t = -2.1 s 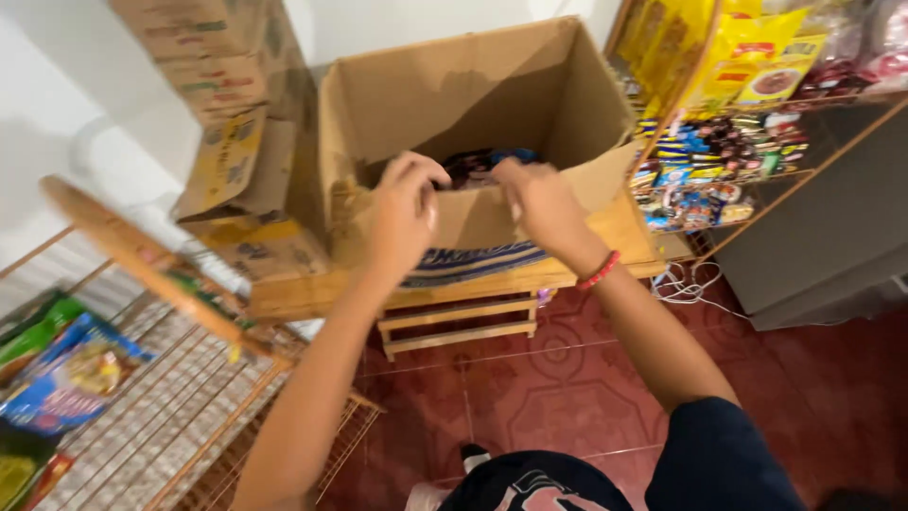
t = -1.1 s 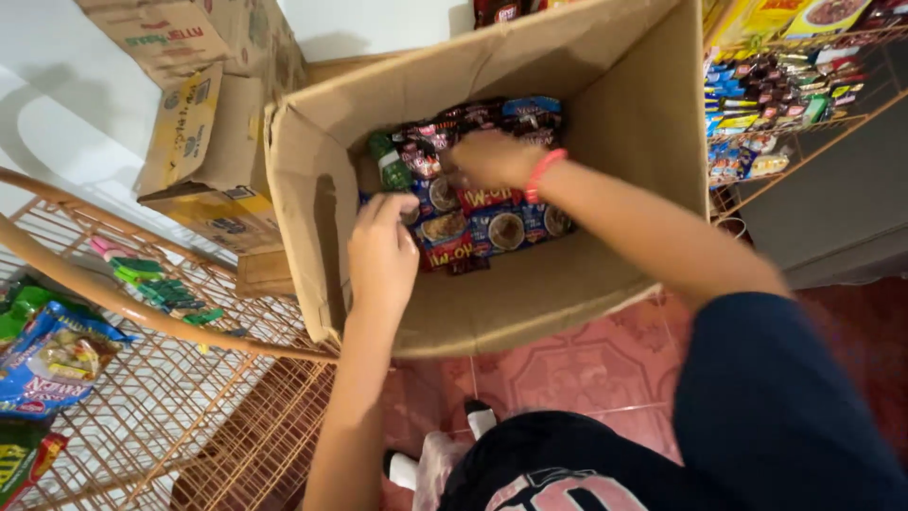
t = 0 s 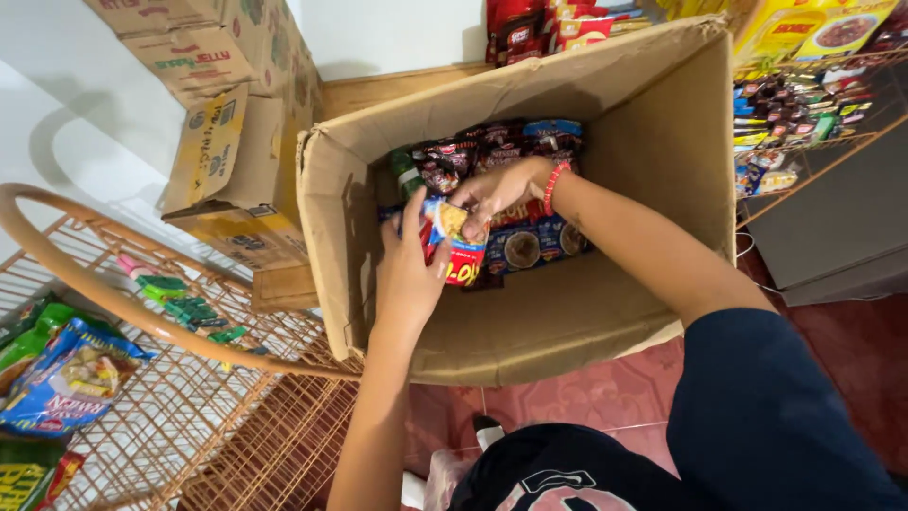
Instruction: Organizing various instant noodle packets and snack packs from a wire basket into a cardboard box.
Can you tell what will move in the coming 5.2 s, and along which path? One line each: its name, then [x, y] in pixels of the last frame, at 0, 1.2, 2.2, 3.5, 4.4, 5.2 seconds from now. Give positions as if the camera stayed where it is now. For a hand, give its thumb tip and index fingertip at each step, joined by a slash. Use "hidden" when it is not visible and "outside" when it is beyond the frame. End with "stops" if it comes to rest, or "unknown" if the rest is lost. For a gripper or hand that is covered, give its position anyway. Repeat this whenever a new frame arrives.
red and blue Ho-Mi noodle packet: [454, 241] [431, 184] [421, 138] [128, 438] [171, 404] [167, 366]
blue Lucky Me beef noodle packet: [514, 247] [504, 211] [580, 10] [64, 296] [108, 271] [121, 262]
left hand: [446, 244]/[419, 190] [417, 191]/[412, 140] [378, 175]/[359, 136] outside [8, 489]/outside [86, 484]/[64, 461]
right hand: [466, 238]/[448, 238] [516, 221]/[500, 186] [596, 37]/outside [66, 321]/[19, 306] [55, 324]/[26, 310] [63, 431]/[10, 430]

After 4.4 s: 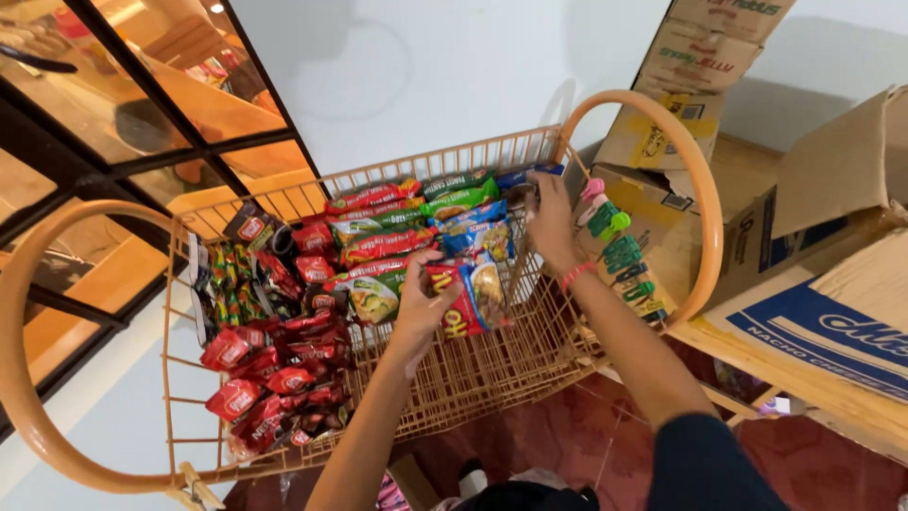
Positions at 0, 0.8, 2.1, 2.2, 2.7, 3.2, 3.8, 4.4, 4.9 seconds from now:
large open cardboard box: [837, 255] [837, 255] outside outside outside outside stops
red and blue Ho-Mi noodle packet: [467, 297] [466, 267] [420, 257] stops
left hand: [460, 284]/[441, 258] [457, 315]/[458, 289] outside outside outside outside outside outside outside
right hand: [529, 198]/[528, 177] [488, 270]/[475, 247] outside outside outside outside [854, 358]/[837, 333] [807, 353]/[824, 359] [815, 328]/[828, 301]

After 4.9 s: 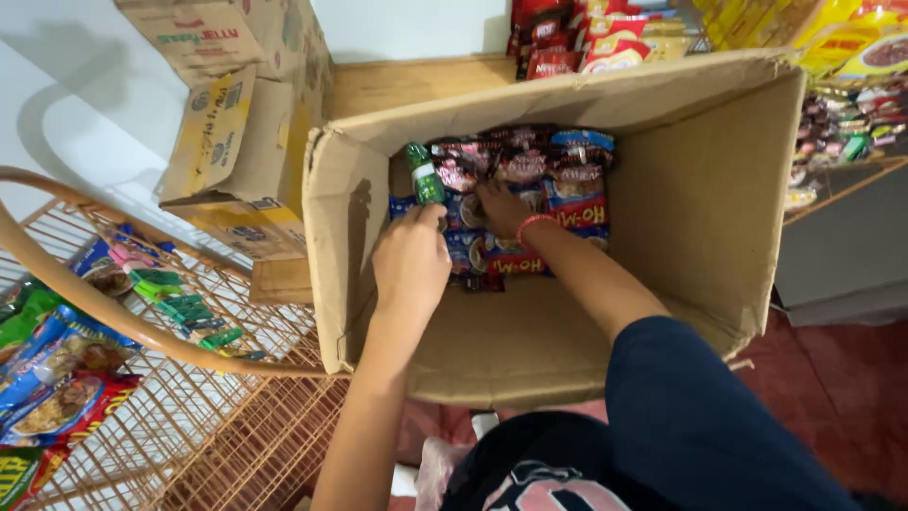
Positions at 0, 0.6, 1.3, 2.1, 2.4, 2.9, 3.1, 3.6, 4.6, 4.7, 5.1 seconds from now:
blue Lucky Me beef noodle packet: [465, 212] [462, 210] [451, 220] [417, 193] [406, 180] [403, 176] [406, 182] [401, 138] [121, 378] outside outside
blue Lucky Me beef noodle packet: [467, 253] [467, 253] [467, 253] [467, 253] [455, 256] [456, 284] [444, 289] [454, 284] [350, 293] [160, 430] outside
left hand: [433, 232]/[440, 210] [434, 232]/[440, 210] [428, 219]/[429, 200] [413, 218]/[412, 162] [413, 217]/[416, 163] [416, 214]/[430, 177] [418, 213]/[428, 182] [413, 159]/[427, 121] [265, 286]/[182, 250] [148, 344]/[29, 343] outside
right hand: [480, 221]/[475, 192] [474, 218]/[484, 186] [466, 231]/[452, 198] [474, 273]/[478, 265] [468, 266]/[460, 234] [458, 282]/[457, 272] [438, 285]/[440, 248] [465, 261]/[433, 189] [431, 206]/[423, 136] [356, 250]/[340, 184] outside

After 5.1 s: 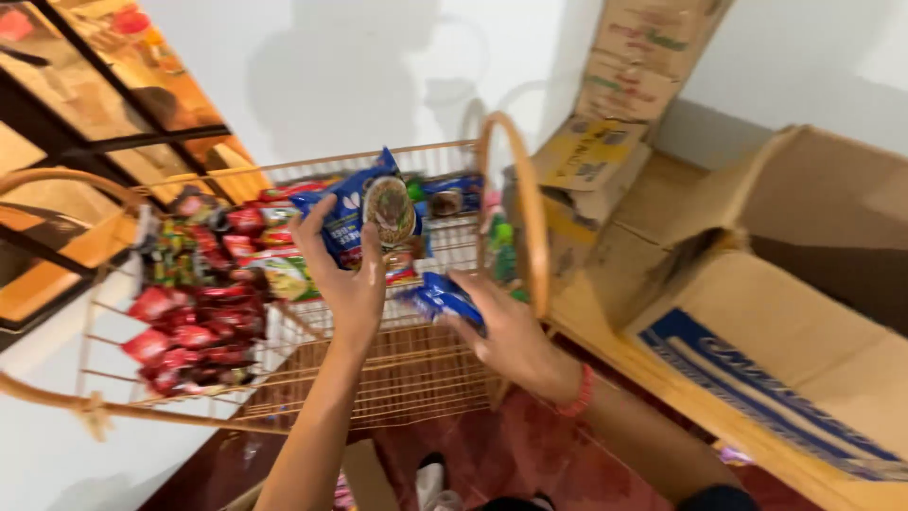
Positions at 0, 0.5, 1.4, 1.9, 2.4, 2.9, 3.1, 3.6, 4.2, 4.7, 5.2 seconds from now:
red and blue Ho-Mi noodle packet: [397, 270] [397, 270] [397, 270] [397, 270] [397, 270] [398, 268] [386, 265] [398, 270] [454, 234] [461, 231] [450, 230]
blue Lucky Me beef noodle packet: [360, 213] [359, 251] [388, 253] [409, 233] [434, 208] [437, 200] [452, 211] stops
blue Lucky Me beef noodle packet: [445, 299] [431, 196] [436, 194] [447, 196] stops
left hand: [370, 226]/[330, 201] [353, 255]/[328, 220] [382, 260]/[360, 219] [391, 246]/[386, 205] [388, 276]/[399, 247] [374, 279]/[401, 252] [367, 266]/[390, 253] [373, 277]/[389, 263] [443, 234]/[455, 229] [427, 240]/[447, 228] [423, 248]/[440, 237]
right hand: [447, 318]/[451, 268] [452, 220]/[442, 186] [413, 198]/[414, 186] [420, 243]/[401, 215] [440, 215]/[433, 200] [439, 217]/[422, 189] [411, 248]/[401, 221] [396, 290]/[394, 260] [448, 284]/[451, 247] [438, 275]/[445, 236] [441, 281]/[439, 242]

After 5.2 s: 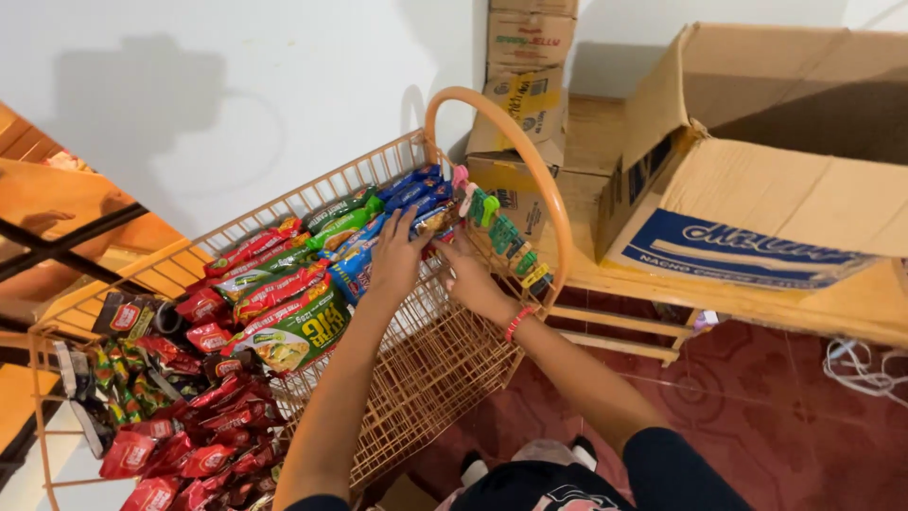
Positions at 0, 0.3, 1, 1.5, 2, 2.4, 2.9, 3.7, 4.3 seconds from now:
large open cardboard box: [759, 156] [759, 156] [873, 159] outside outside stops
green Lucky Me noodle packet: hidden hidden hidden hidden [781, 149] [695, 148] [846, 173] [811, 144] [856, 118]
black and pink Nissin Ramen packet: hidden hidden hidden hidden outside outside outside [742, 187] outside
left hand: [420, 250]/[432, 233] [433, 238]/[447, 222] [828, 196]/[865, 190] [816, 152]/[827, 150] [768, 159]/[787, 150] [745, 156]/[765, 148] [788, 190]/[759, 116] [743, 183]/[733, 137] [765, 157]/[770, 115]
right hand: [448, 274]/[434, 237] [491, 280]/[468, 263] outside outside [767, 195]/[753, 190] [662, 196]/[654, 183] [881, 109]/[836, 125] [690, 231]/[667, 209] [816, 207]/[805, 163]

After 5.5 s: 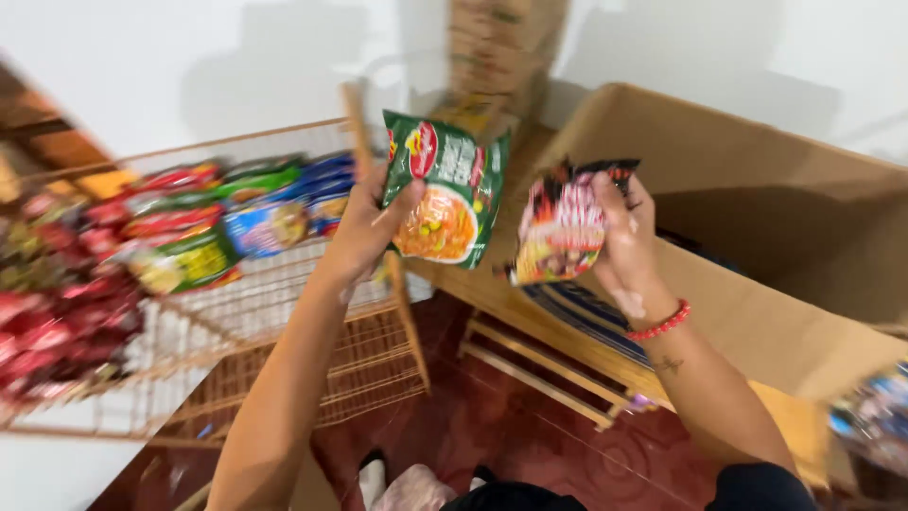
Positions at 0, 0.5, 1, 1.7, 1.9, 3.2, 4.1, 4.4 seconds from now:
large open cardboard box: [738, 241] [738, 241] [738, 241] [738, 241] [738, 241] [738, 241] [730, 245] [722, 265]
green Lucky Me noodle packet: [443, 190] [251, 254] [272, 238] [247, 227] [255, 229] [199, 261] hidden hidden
black and pink Nissin Ramen packet: [570, 223] [278, 299] [295, 269] [283, 221] [299, 218] [286, 240] hidden hidden
left hand: [421, 186]/[427, 169] [250, 263]/[226, 229] [277, 238]/[276, 210] [261, 254]/[276, 228] [260, 259]/[283, 243] [335, 309]/[344, 305] [733, 209]/[751, 211] [689, 201]/[704, 201]
right hand: [598, 181]/[590, 177] [311, 258]/[311, 242] [326, 263]/[347, 253] [325, 229]/[299, 205] [325, 226]/[310, 204] [385, 307]/[369, 282] [756, 317]/[760, 293] [717, 390]/[721, 367]

